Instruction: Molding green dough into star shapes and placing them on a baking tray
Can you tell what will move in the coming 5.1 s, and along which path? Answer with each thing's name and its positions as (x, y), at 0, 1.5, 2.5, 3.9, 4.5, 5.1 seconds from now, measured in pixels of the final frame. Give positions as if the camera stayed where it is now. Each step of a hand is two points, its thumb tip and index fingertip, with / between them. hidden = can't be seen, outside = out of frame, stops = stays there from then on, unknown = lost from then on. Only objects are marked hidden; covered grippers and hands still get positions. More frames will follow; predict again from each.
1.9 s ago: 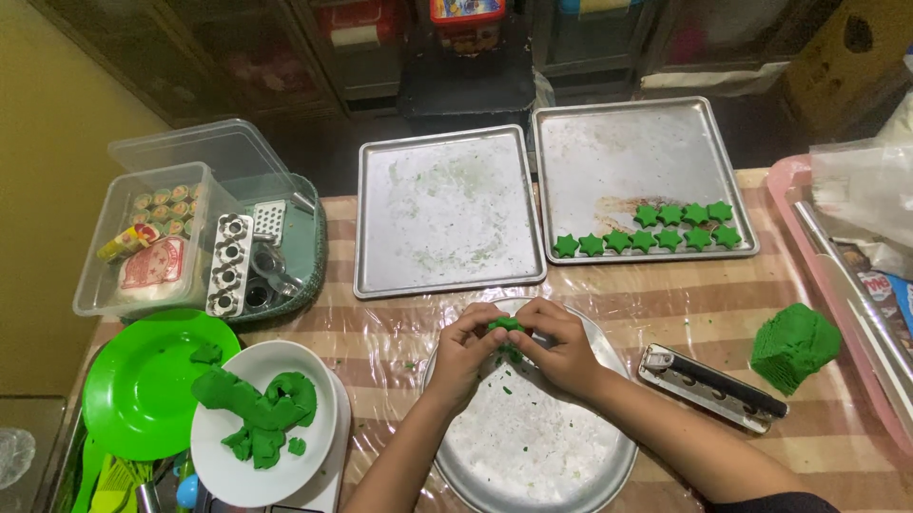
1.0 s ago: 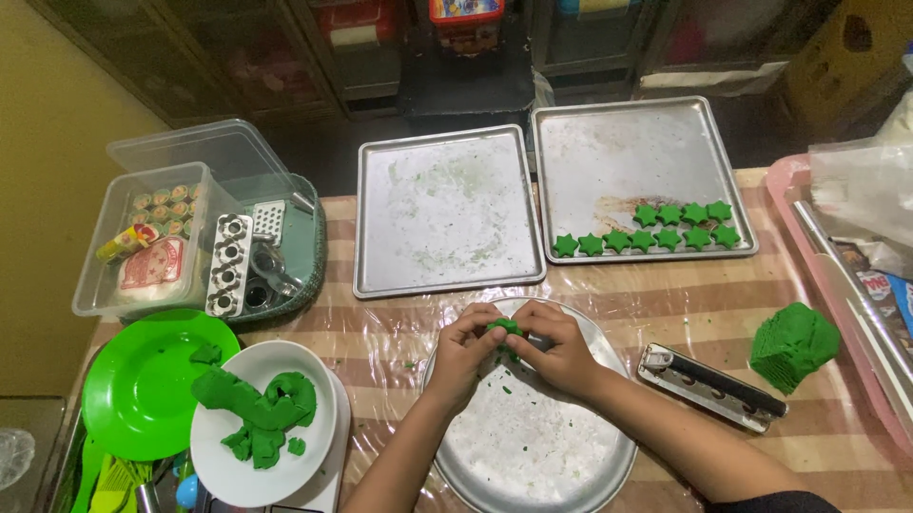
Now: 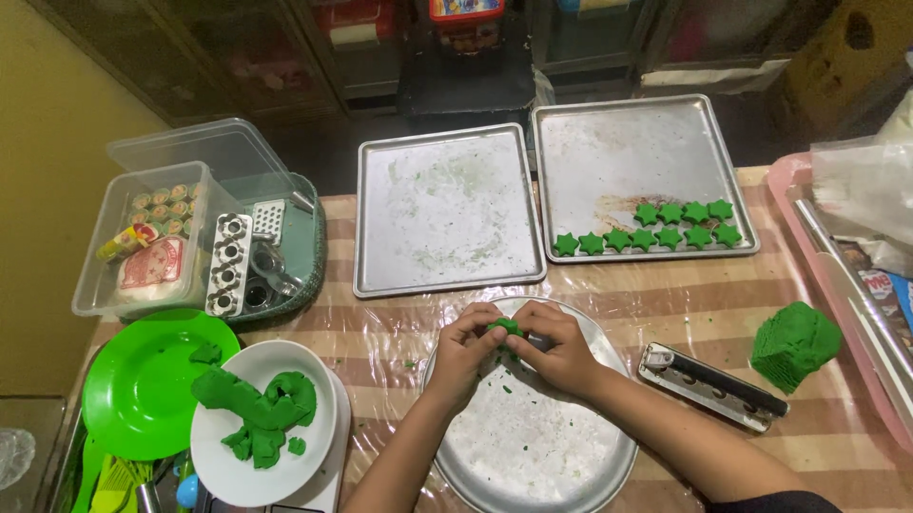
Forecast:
left hand: (507, 330)/(508, 321) (505, 329)/(507, 318) (508, 328)/(511, 323) (504, 328)/(504, 324) (504, 328)/(505, 328) (484, 316)/(493, 312)

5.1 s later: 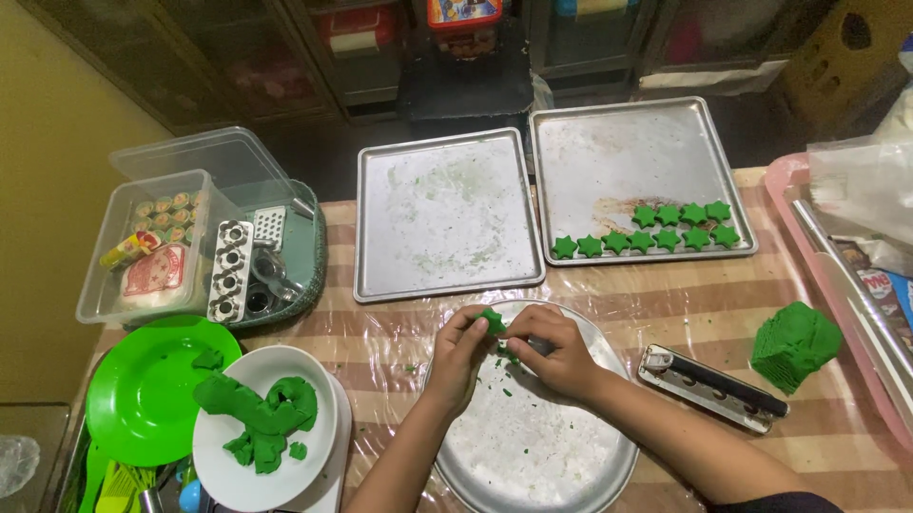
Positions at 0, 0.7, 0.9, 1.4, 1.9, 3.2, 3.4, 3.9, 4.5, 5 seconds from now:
left hand: (483, 319)/(493, 315) (490, 322)/(490, 307) (493, 323)/(496, 313) (501, 323)/(501, 312) (503, 330)/(503, 317) (495, 328)/(494, 324) (498, 329)/(496, 326) (497, 330)/(496, 327) (486, 319)/(491, 316) (490, 323)/(491, 316)
right hand: (505, 340)/(502, 342) (515, 323)/(507, 319) (511, 328)/(506, 322) (505, 334)/(506, 326) (509, 330)/(508, 328) (505, 339)/(504, 329) (505, 339)/(506, 332) (507, 339)/(506, 331) (518, 327)/(522, 335) (514, 325)/(511, 318)

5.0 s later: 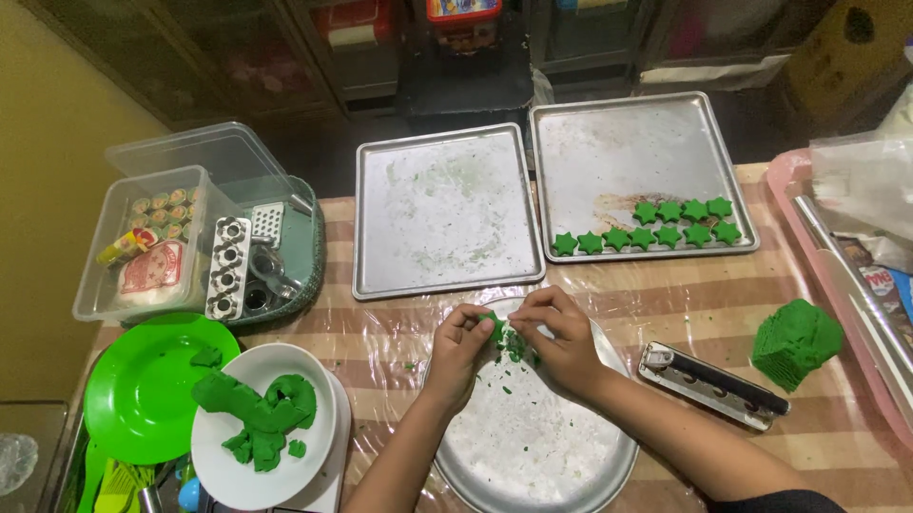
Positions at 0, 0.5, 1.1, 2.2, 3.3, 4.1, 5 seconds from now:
green dough star: (494, 326) (494, 324) (495, 323) (494, 322) (492, 324) (493, 349) (505, 322)
right hand: (513, 323)/(510, 316) (504, 336)/(505, 314) (505, 336)/(507, 322) (507, 332)/(507, 322) (508, 326)/(508, 315) (499, 354)/(496, 339) (522, 320)/(514, 319)

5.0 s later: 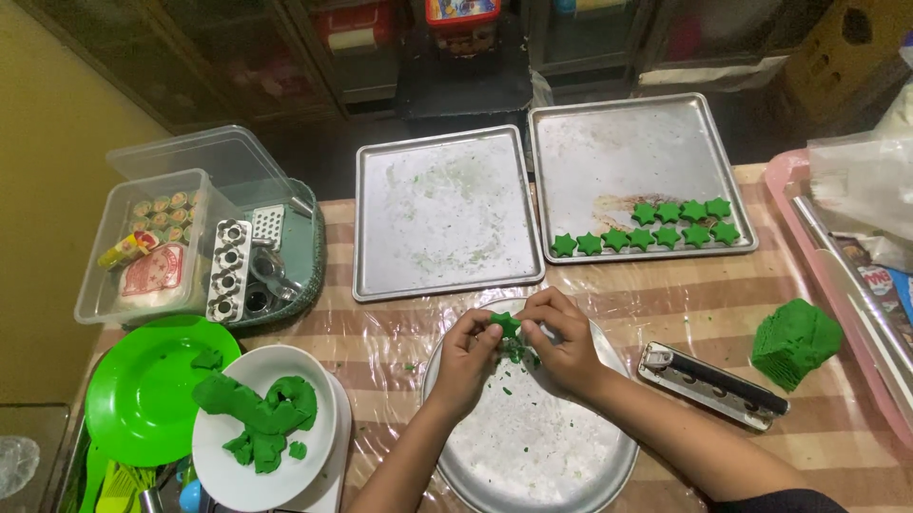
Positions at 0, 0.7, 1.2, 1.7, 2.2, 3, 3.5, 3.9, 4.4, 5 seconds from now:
left hand: (499, 329)/(503, 326) (491, 323)/(499, 328) (486, 320)/(491, 333) (480, 320)/(489, 343) (508, 335)/(499, 325) (508, 331)/(506, 313) (507, 331)/(507, 320) stops
right hand: (522, 321)/(513, 320) (515, 330)/(514, 318) (512, 329)/(510, 319) (505, 338)/(505, 331) (506, 336)/(508, 321) (508, 333)/(505, 328) (504, 337)/(504, 340) (503, 340)/(504, 340) (502, 344)/(502, 340) (504, 342)/(504, 332)

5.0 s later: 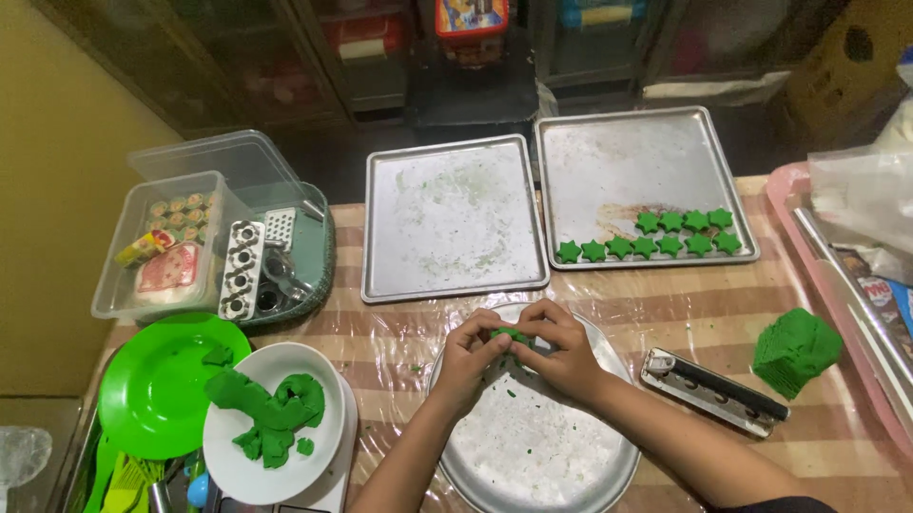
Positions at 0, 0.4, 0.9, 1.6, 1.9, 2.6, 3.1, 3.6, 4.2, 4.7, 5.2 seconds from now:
green dough star: (511, 336) (514, 336) (578, 254) (621, 221) stops
green dough crumbs: (513, 354) (513, 354) (513, 354) (513, 354) (513, 354) (513, 354) (513, 354) (513, 354) (513, 354) (509, 363) (504, 371)
left hand: (511, 334)/(513, 325) (513, 335)/(510, 327) (490, 320)/(497, 317) (491, 321)/(499, 319) (491, 321)/(499, 319) (491, 322)/(500, 319) (491, 321)/(500, 318) (491, 322)/(500, 320) (469, 311)/(488, 335) (419, 318)/(444, 311) (424, 314)/(450, 310)
right hand: (508, 343)/(508, 334) (516, 338)/(517, 322) (581, 262)/(583, 239) (629, 214)/(624, 204) (618, 227)/(618, 208) (641, 214)/(637, 206) (642, 227)/(636, 211) (636, 227)/(629, 201) (623, 300)/(604, 283) (480, 391)/(493, 324) (508, 394)/(497, 356)

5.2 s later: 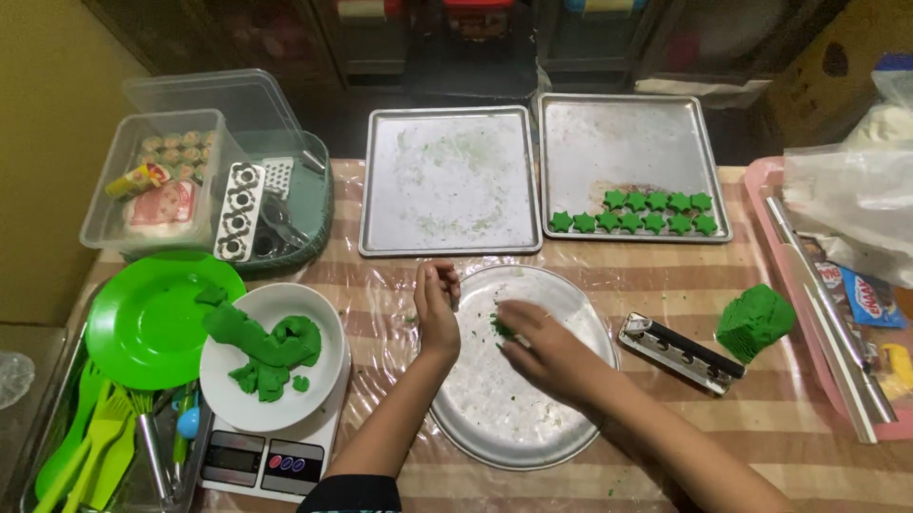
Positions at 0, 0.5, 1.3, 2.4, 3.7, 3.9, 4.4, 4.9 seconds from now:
right hand: (503, 347)/(494, 312) (510, 318)/(500, 298) (509, 351)/(501, 336) (528, 352)/(518, 343) (534, 337)/(526, 327) (519, 349)/(508, 336) (532, 372)/(525, 364) (540, 329)/(533, 315)

